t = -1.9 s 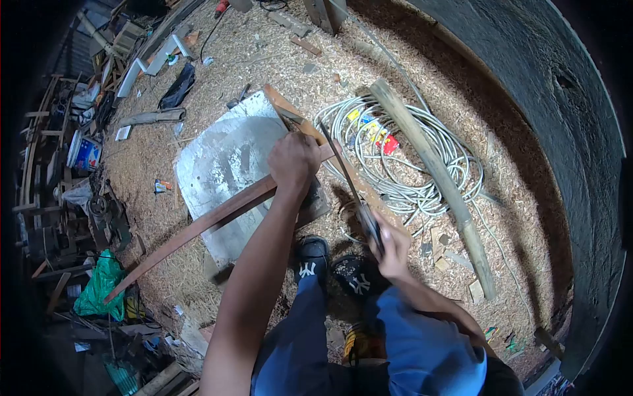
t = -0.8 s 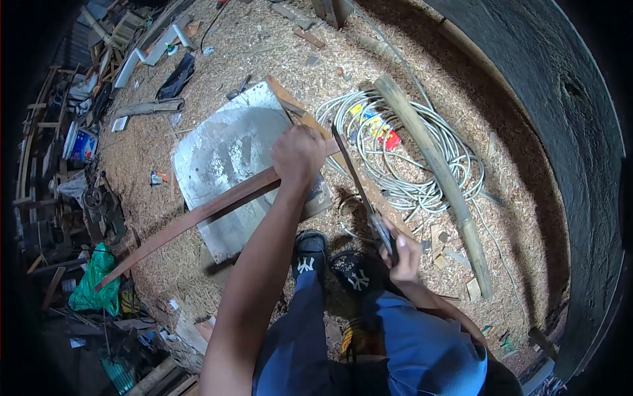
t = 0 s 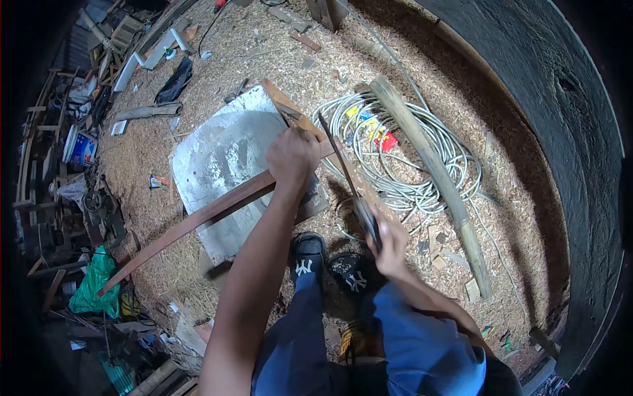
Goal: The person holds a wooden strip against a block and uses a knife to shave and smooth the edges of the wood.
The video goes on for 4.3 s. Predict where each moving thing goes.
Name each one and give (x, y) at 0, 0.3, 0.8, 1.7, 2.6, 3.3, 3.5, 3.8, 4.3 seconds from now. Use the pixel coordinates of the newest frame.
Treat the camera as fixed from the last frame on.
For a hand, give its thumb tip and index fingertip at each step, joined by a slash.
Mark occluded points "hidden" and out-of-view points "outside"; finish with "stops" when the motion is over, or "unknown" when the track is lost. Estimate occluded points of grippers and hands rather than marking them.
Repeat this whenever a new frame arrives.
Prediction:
hand saw with dark handle: (351, 185) (341, 160) (339, 156) (351, 177) (354, 179) (350, 172) (359, 195) (350, 175) (355, 189)
right hand: (384, 219)/(369, 202) (376, 181)/(358, 169) (376, 183)/(356, 170) (389, 203)/(371, 190) (374, 211)/(374, 191) (384, 199)/(368, 184) (398, 227)/(379, 211) (384, 205)/(369, 190) (389, 222)/(376, 206)

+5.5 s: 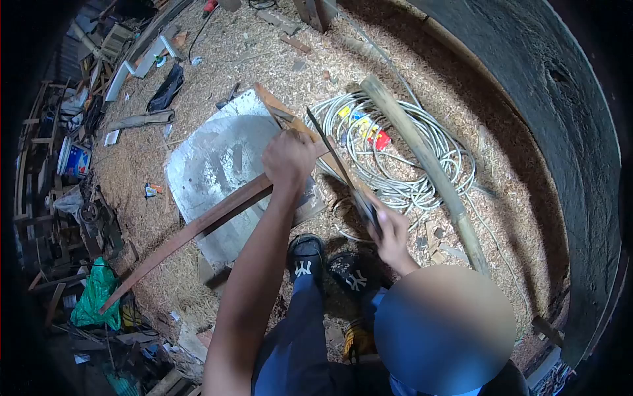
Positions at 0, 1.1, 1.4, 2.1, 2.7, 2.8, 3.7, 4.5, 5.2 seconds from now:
hand saw with dark handle: (347, 178) (334, 154) (354, 195) (348, 177) (351, 188) (361, 205) (356, 198) (334, 157) (358, 201)
right hand: (380, 208)/(366, 193) (364, 175)/(352, 163) (387, 226)/(376, 210) (379, 210)/(369, 194) (381, 224)/(372, 205) (390, 240)/(380, 224) (385, 237)/(377, 219) (370, 190)/(358, 175) (402, 240)/(383, 210)

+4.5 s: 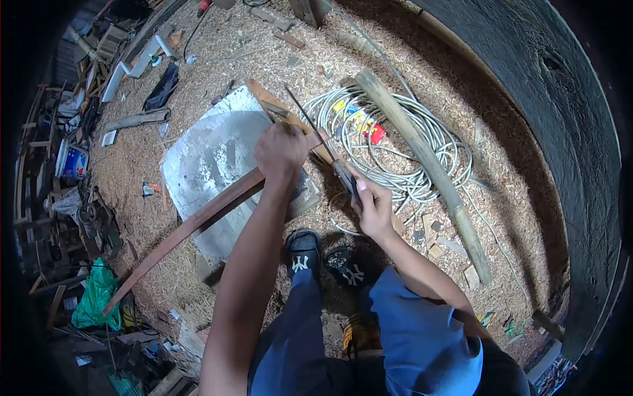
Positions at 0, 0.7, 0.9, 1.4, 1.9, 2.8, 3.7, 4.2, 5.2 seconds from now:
hand saw with dark handle: (327, 149) (352, 193) (335, 157) (330, 152) (331, 147) (354, 175) (341, 163) (335, 151) (339, 158)
right hand: (363, 182)/(352, 168) (397, 233)/(377, 202) (382, 177)/(363, 153) (372, 168)/(358, 149) (353, 176)/(349, 157) (383, 215)/(378, 193) (365, 195)/(360, 175) (368, 178)/(355, 163) (378, 180)/(357, 170)

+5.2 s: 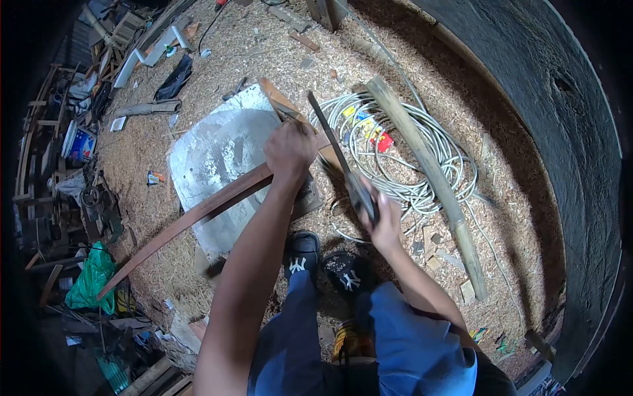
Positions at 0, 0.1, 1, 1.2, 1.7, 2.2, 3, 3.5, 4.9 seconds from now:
hand saw with dark handle: (344, 164) (354, 191) (347, 177) (352, 186) (350, 177) (346, 167) (357, 192) (357, 189) (340, 162)
right hand: (382, 189)/(362, 177) (391, 223)/(371, 207) (383, 209)/(366, 192) (390, 218)/(374, 201) (385, 203)/(368, 189) (380, 195)/(367, 184) (379, 232)/(377, 213) (379, 232)/(377, 213) (359, 206)/(360, 185)

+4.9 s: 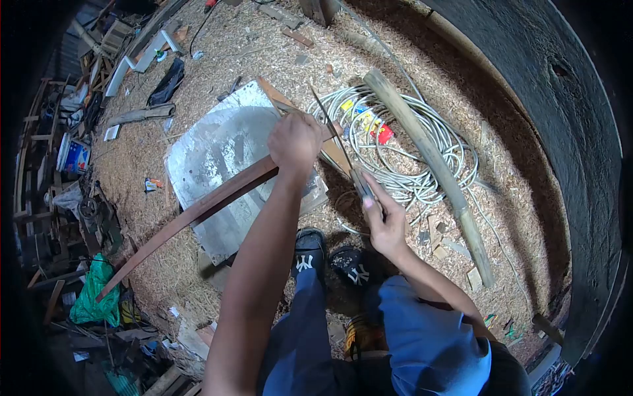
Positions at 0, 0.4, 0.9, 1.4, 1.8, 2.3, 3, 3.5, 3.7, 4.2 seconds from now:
hand saw with dark handle: (345, 154) (351, 156) (347, 155) (345, 148) (355, 163) (346, 148) (353, 158) (355, 171) (351, 155) (347, 148)
right hand: (367, 198)/(366, 177) (373, 184)/(368, 165) (373, 182)/(365, 165) (373, 180)/(366, 164) (381, 190)/(374, 173) (369, 177)/(364, 158) (378, 189)/(371, 171) (379, 201)/(373, 184) (378, 185)/(371, 169) (373, 175)/(365, 161)

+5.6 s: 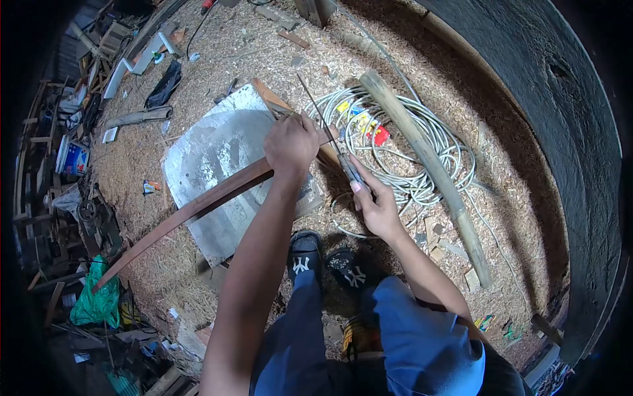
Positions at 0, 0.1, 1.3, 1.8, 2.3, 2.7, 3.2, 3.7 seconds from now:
long reddish wooden strip: (212, 195) (212, 196) (213, 196) (213, 193) (213, 192) (214, 191) (214, 191) (209, 182)
hand saw with dark handle: (335, 147) (341, 154) (353, 176) (352, 172) (350, 167) (358, 182) (357, 181) (351, 167)
right hand: (353, 184)/(352, 160) (359, 194)/(357, 171) (374, 207)/(370, 195) (373, 203)/(371, 188) (373, 198)/(369, 183) (381, 216)/(377, 201) (379, 213)/(376, 199) (372, 199)/(368, 183)

